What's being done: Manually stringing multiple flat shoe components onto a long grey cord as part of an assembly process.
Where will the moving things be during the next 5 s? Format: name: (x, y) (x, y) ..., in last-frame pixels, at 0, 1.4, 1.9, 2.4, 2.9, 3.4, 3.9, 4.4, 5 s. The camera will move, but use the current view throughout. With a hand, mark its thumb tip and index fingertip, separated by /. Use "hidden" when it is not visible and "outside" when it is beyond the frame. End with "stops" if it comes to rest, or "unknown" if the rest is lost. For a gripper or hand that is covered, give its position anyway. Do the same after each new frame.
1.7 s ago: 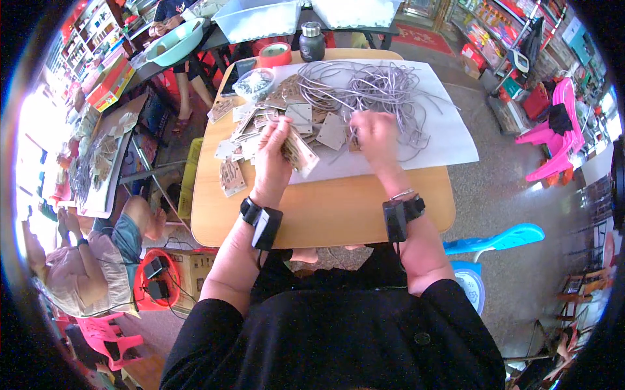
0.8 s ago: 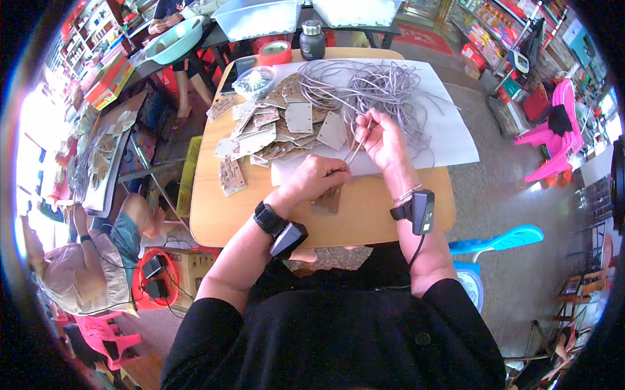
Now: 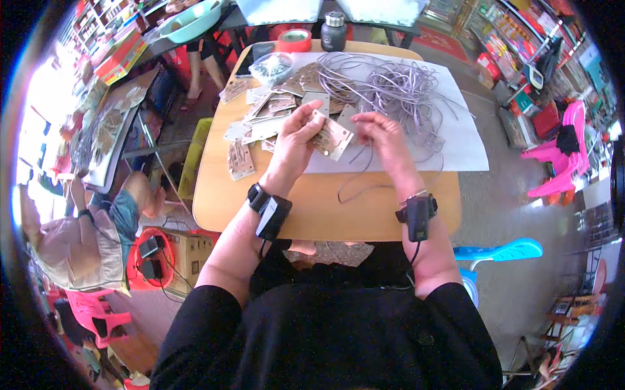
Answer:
stack of brown printed cardboard tags: (331, 137) (336, 152) (337, 153) (337, 150) (338, 151) (333, 154) (330, 213) (302, 231) (303, 227)
grey cord: (359, 175) (360, 195) (368, 206) (363, 203) (381, 195) (377, 212) (398, 184) (369, 184) (359, 184)
left hand: (316, 117)/(321, 104) (338, 135)/(341, 135) (340, 138)/(343, 139) (337, 133)/(341, 135) (340, 137)/(342, 139) (337, 136)/(336, 134) (340, 204)/(343, 199) (309, 221)/(314, 214) (306, 220)/(310, 211)
right hand: (362, 126)/(354, 121) (352, 134)/(350, 132) (350, 135)/(347, 135) (353, 131)/(348, 128) (352, 132)/(344, 132) (342, 134)/(341, 129) (459, 149)/(458, 148) (423, 149)/(424, 151) (414, 142)/(416, 143)

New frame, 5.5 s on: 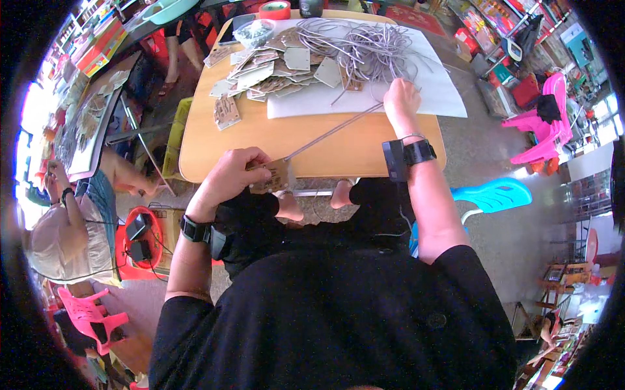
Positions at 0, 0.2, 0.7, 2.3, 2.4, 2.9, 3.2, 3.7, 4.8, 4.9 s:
stack of brown printed cardboard tags: (273, 176) (275, 157) (318, 123) (294, 113) (295, 110) (323, 118) (321, 115) (324, 122) (334, 134) (332, 139)
grey cord: (334, 131) (337, 119) (350, 122) (352, 132) (354, 135) (339, 134) (331, 121) (333, 112) (323, 105) (332, 108)
left hand: (269, 176)/(267, 166) (268, 157)/(265, 154) (312, 105)/(322, 114) (283, 104)/(293, 108) (284, 104)/(294, 107) (313, 112)/(317, 114) (322, 118)/(321, 111) (325, 132)/(328, 116) (319, 138)/(327, 130) (321, 142)/(331, 136)
right hand: (393, 89)/(394, 90) (397, 90)/(400, 90) (384, 81)/(378, 80) (399, 114)/(409, 122) (402, 119)/(411, 124) (354, 109)/(349, 105) (333, 118)/(336, 113) (335, 113)/(337, 111) (369, 47)/(372, 45) (373, 55)/(377, 55)

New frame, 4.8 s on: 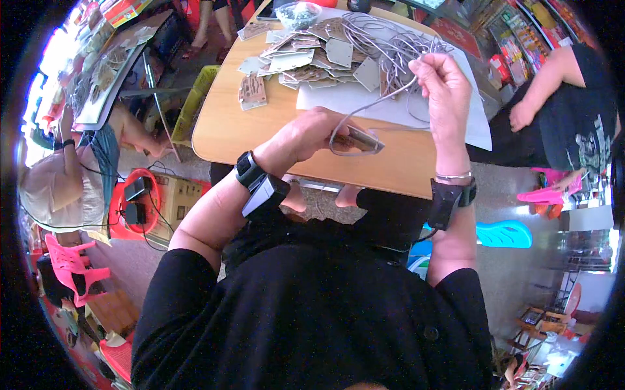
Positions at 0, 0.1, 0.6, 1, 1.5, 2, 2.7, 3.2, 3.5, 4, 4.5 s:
stack of brown printed cardboard tags: (361, 140) (359, 145) (362, 138) (362, 142) (364, 142) (364, 149) (366, 152) (367, 153) (369, 154) (368, 156) (358, 154)
grey cord: (359, 109) (365, 113) (377, 167) (377, 176) (373, 181) (367, 188) (364, 189) (366, 189) (370, 193) (366, 199) (369, 188)
left hand: (346, 141)/(355, 134) (347, 146)/(358, 142) (347, 125)/(351, 131) (350, 127)/(355, 133) (350, 130)/(353, 135) (349, 137)/(352, 138) (353, 135)/(355, 139) stops
right hand: (421, 62)/(424, 60) (420, 69)/(423, 70) (381, 113)/(377, 110) (371, 131)/(367, 132) (367, 132)/(365, 133) (367, 140)/(363, 140) (368, 137)/(364, 139) (369, 138)/(365, 142) (369, 136)/(368, 141) (368, 137)/(362, 129) (367, 144)/(365, 138)

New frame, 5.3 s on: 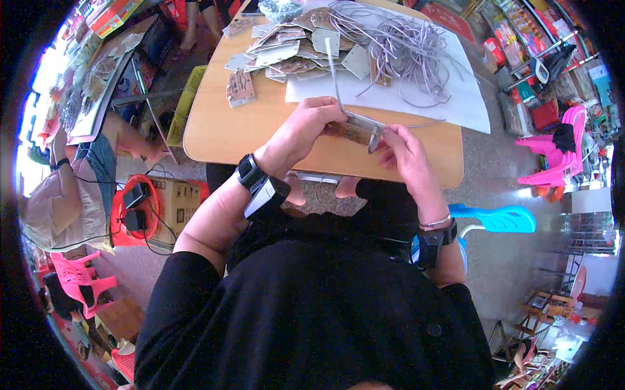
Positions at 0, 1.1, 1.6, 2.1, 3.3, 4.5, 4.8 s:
stack of brown printed cardboard tags: (354, 129) (356, 132) (360, 139) (355, 129) (348, 121) (348, 115) (347, 113)
grey cord: (341, 105) (368, 93) (372, 118) (419, 98) (370, 99) (368, 95) (365, 91)
left hand: (343, 113)/(346, 117) (349, 116)/(348, 122) (350, 118)/(354, 124) (343, 120)/(353, 126) (350, 107)/(357, 111) (349, 100)/(359, 105) (348, 100)/(356, 107)
right hand: (387, 133)/(384, 134) (411, 48)/(403, 48) (388, 105)/(381, 111) (525, 72)/(511, 54) (367, 117)/(373, 119) (364, 108)/(367, 116) (364, 108)/(368, 104)

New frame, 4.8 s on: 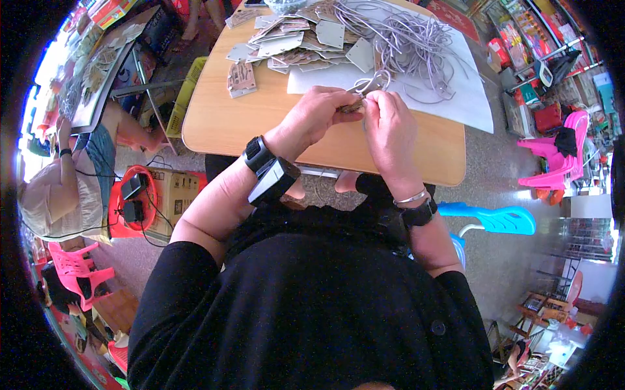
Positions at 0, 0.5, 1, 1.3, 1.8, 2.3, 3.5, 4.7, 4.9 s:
stack of brown printed cardboard tags: (351, 106) (355, 113) (371, 112) (370, 129) (369, 145) (376, 130) (376, 153) (292, 182) (315, 169)
grey cord: (370, 84) (363, 88) (392, 99) (377, 113) (375, 128) (392, 118) (382, 115) (371, 133) (374, 116)
left hand: (352, 93)/(359, 100) (356, 101)/(357, 105) (360, 106)/(359, 114) (365, 117)/(365, 128) (365, 129)/(361, 137) (374, 132)/(376, 116) (369, 139)/(375, 137) (319, 169)/(312, 167) (334, 144)/(328, 147)
right hand: (368, 102)/(373, 98) (366, 105)/(367, 105) (478, 64)/(448, 66) (442, 65)/(436, 67) (382, 115)/(374, 120) (400, 102)/(397, 107) (396, 84)/(388, 92) (413, 106)/(399, 98) (416, 84)/(400, 85)

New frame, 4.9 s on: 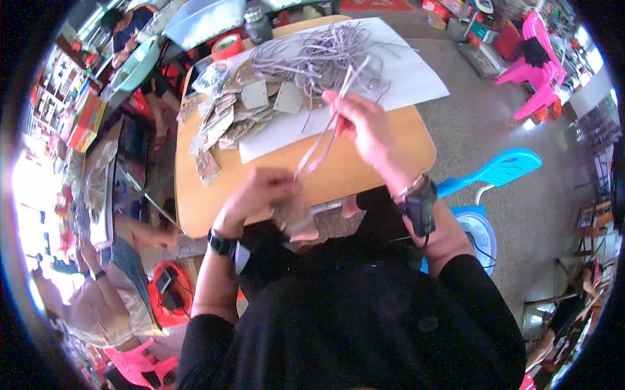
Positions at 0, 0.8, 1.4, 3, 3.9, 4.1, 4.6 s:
stack of brown printed cardboard tags: (291, 214) (310, 173) (306, 162) (330, 154) (329, 158) (332, 162) (329, 165)
grey cord: (317, 148) (305, 131) (306, 143) (326, 143) (320, 152) (326, 156) (321, 154)
left hand: (297, 187)/(295, 191) (305, 146)/(306, 146) (289, 136)/(300, 139) (306, 139)/(310, 142) (311, 156)/(317, 156) (313, 156)/(318, 156) (308, 150)/(313, 153)
right hand: (338, 101)/(328, 108) (314, 137)/(313, 137) (321, 133)/(318, 131) (344, 126)/(342, 126) (323, 138)/(319, 140) (332, 152)/(331, 153) (333, 146)/(330, 150)

